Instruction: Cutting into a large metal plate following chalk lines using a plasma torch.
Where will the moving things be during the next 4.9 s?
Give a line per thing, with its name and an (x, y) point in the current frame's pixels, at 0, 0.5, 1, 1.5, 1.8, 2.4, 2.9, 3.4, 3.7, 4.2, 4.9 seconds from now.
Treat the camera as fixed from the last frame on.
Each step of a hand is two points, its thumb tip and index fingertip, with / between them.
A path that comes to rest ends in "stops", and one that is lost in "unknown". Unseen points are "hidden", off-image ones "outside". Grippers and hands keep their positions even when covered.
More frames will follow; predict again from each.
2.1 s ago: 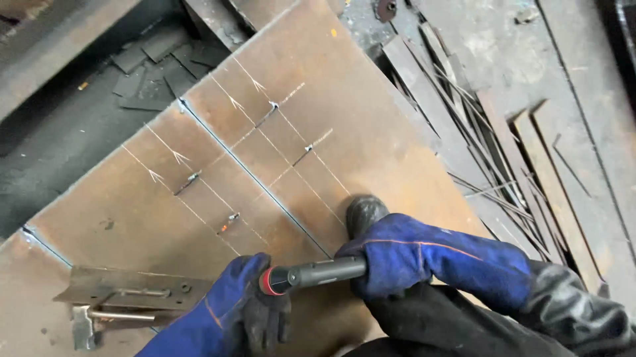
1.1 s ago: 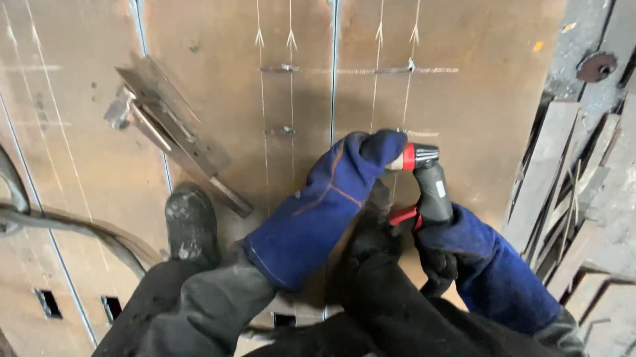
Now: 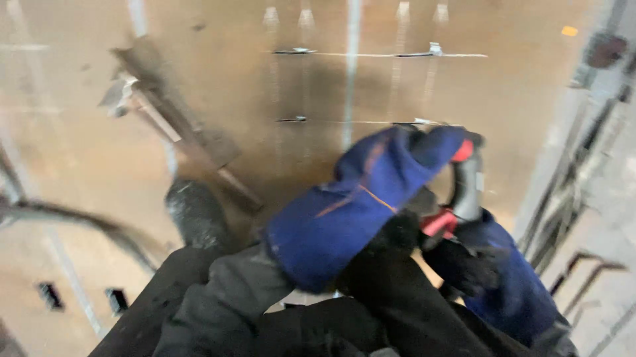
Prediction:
black plasma torch with red collar: (467, 178) (475, 190) (469, 155) (487, 173) (490, 172) (512, 195) (527, 226) (529, 229) (521, 225) (499, 223) (491, 213)
metal straightedge guide with handle: (174, 107) (174, 107) (140, 88) (323, 90) (419, 80) (408, 104) (403, 114) outside outside (474, 41) outside
left hand: (429, 139)/(435, 131) (290, 125)/(280, 124) (216, 68)/(199, 68) (295, 111)/(264, 117) (367, 103)/(354, 117) (341, 71)/(349, 70) (356, 119)/(358, 125) (363, 47)/(344, 57) (376, 49)/(345, 49) (391, 41)/(381, 61) (404, 51)/(389, 71)
right hand: (433, 186)/(442, 143) (402, 209)/(404, 175) (429, 208)/(424, 186) (436, 215)/(434, 193) (437, 212)/(436, 190) (448, 233)/(448, 210) (461, 243)/(470, 215) (465, 244)/(473, 215) (457, 242)/(465, 213) (447, 242)/(454, 213) (438, 237)/(443, 211)

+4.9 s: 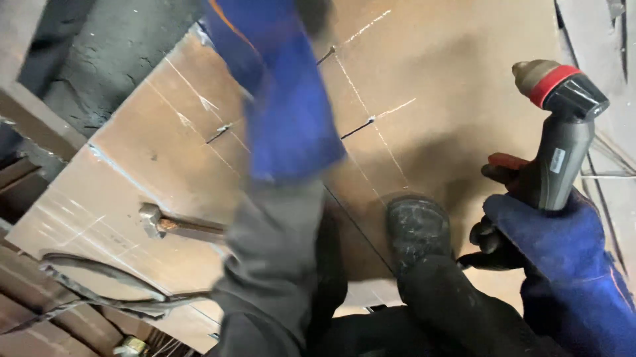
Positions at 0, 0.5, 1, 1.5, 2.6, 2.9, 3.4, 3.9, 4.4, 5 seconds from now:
black plasma torch with red collar: (561, 149) (544, 159) (519, 163) (508, 165) (500, 169) (498, 165) (492, 162) (499, 160) (376, 196) (347, 230)
metal straightedge guide with handle: (250, 48) (235, 18) (319, 100) (317, 105) (322, 104) (324, 100) (321, 98) (323, 97) (248, 167) (240, 200)
left hand: (320, 64)/(327, 84) (306, 69)/(317, 90) (332, 120)/(337, 122) (336, 127)/(337, 129) (343, 135)/(343, 133) (343, 129)/(341, 128) (342, 128)/(344, 127) (343, 127)/(343, 125) (278, 193)/(282, 184) (263, 220)/(266, 210)
right hand: (491, 213)/(493, 173) (485, 217)/(486, 181) (475, 219)/(477, 184) (470, 218)/(471, 183) (466, 222)/(468, 186) (464, 220)/(467, 183) (460, 220)/(464, 181) (466, 219)/(472, 180) (387, 249)/(414, 249) (360, 307)/(379, 285)

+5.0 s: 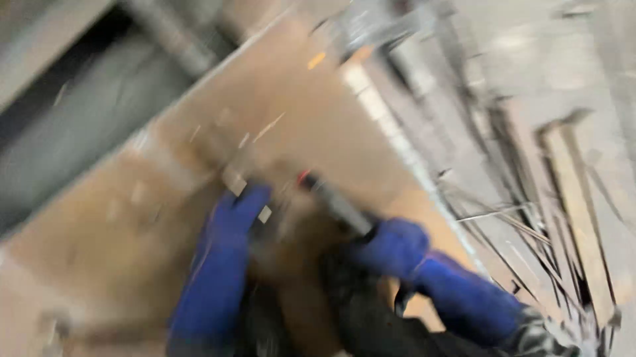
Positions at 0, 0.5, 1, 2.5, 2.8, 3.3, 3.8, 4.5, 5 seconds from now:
black plasma torch with red collar: (336, 203) (382, 143) (366, 123) (350, 126) (354, 125) (352, 125) (353, 129) (362, 116) (352, 129)
metal straightedge guide with handle: (237, 178) (300, 127) (308, 123) (305, 127) (309, 126) (309, 122) (311, 123) (307, 121) (306, 124)
left hand: (259, 196)/(258, 193) (322, 154)/(323, 157) (336, 157)/(330, 154) (331, 158)/(333, 158) (332, 159)/(333, 155) (336, 154)/(332, 150) (339, 153)/(331, 156) (334, 148)/(330, 150) (336, 153)/(334, 145)
right hand: (351, 266)/(362, 254) (379, 200)/(381, 173) (361, 181)/(358, 159) (351, 178)/(359, 169) (357, 175)/(371, 157) (355, 174)/(370, 155) (359, 175)/(373, 156) (382, 188)/(393, 174) (364, 182)/(379, 161)

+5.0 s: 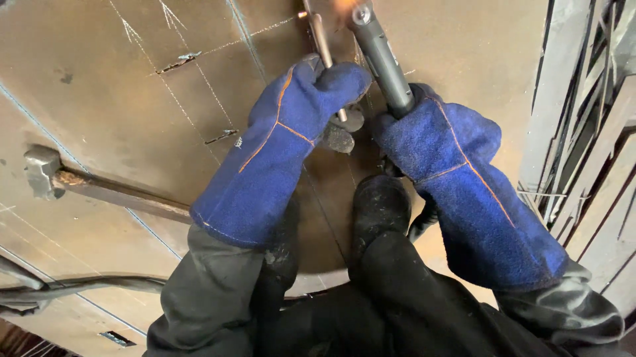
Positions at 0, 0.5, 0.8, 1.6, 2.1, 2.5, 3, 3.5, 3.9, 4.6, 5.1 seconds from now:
black plasma torch with red collar: (380, 58) (385, 65) (383, 68) (378, 68) (373, 69) (373, 74) (373, 70) (376, 72) (377, 66) (389, 63) (384, 68)
metal straightedge guide with handle: (330, 36) (332, 41) (332, 42) (344, 40) (341, 36) (344, 34) (326, 36) (329, 31) stops
left hand: (365, 78)/(358, 72) (364, 79)/(333, 88) (361, 77)/(344, 97) (366, 74)/(347, 100) (368, 75)/(352, 94) (370, 62)/(350, 84) (348, 97)/(354, 93) (359, 78)/(355, 81) (358, 78)/(359, 77) (349, 90)/(352, 88) (363, 84)/(361, 80)
right hand: (384, 125)/(403, 104) (383, 126)/(401, 108) (380, 127)/(400, 104) (385, 132)/(401, 115) (383, 149)/(395, 135) (384, 152)/(394, 139) (417, 164)/(426, 151) (398, 166)/(407, 153) (392, 169)/(401, 156) (381, 124)/(394, 110) (388, 120)/(402, 106)

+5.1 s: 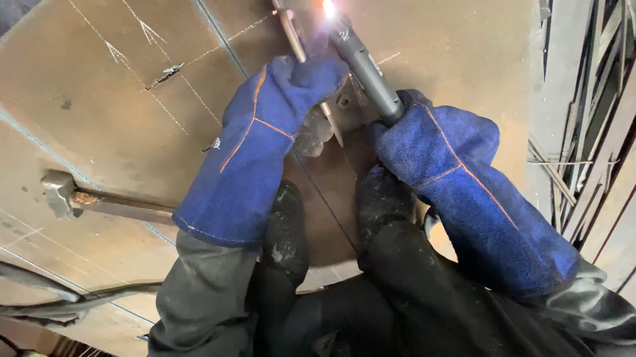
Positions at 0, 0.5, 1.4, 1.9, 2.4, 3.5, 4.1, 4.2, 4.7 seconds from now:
black plasma torch with red collar: (366, 72) (365, 75) (364, 82) (370, 81) (374, 91) (384, 93) (381, 94) (381, 96) (381, 100)
metal straightedge guide with handle: (306, 35) (304, 36) (299, 42) (303, 39) (313, 44) (323, 43) (311, 56) (310, 58) (309, 61)
left hand: (352, 85)/(351, 80) (346, 77)/(341, 76) (329, 84)/(311, 91) (331, 96)/(322, 102) (347, 71)/(344, 78) (354, 85)/(347, 82) (349, 70)/(327, 85) (342, 74)/(319, 93) (343, 80)/(322, 100)
right hand: (377, 125)/(391, 107) (374, 130)/(391, 111) (396, 158)/(406, 148) (382, 145)/(398, 133) (375, 149)/(393, 136) (385, 154)/(398, 136) (384, 154)/(400, 138) (384, 156)/(401, 139) (384, 162)/(403, 142)

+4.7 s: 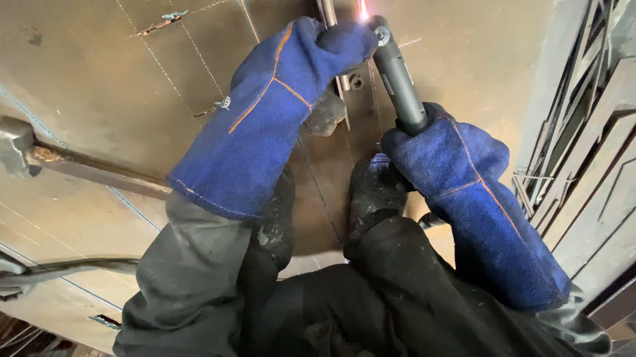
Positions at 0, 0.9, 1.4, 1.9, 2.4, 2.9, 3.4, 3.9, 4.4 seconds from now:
black plasma torch with red collar: (396, 76) (394, 83) (397, 83) (394, 87) (394, 90) (394, 92) (391, 95) stops
left hand: (370, 39)/(334, 64) (370, 44)/(333, 62) (363, 45)/(337, 56) (369, 48)/(323, 49) (374, 45)/(333, 62) (361, 36)/(328, 58) (358, 35)/(339, 57) (365, 30)/(346, 64) (367, 29)/(352, 60)
right hand: (386, 140)/(405, 126) (387, 144)/(405, 134) (388, 143)/(406, 130) (388, 145)/(404, 135) (386, 151)/(403, 142) (386, 152)/(403, 140) (385, 153)/(401, 140) (383, 155)/(393, 150) (396, 157)/(409, 147)

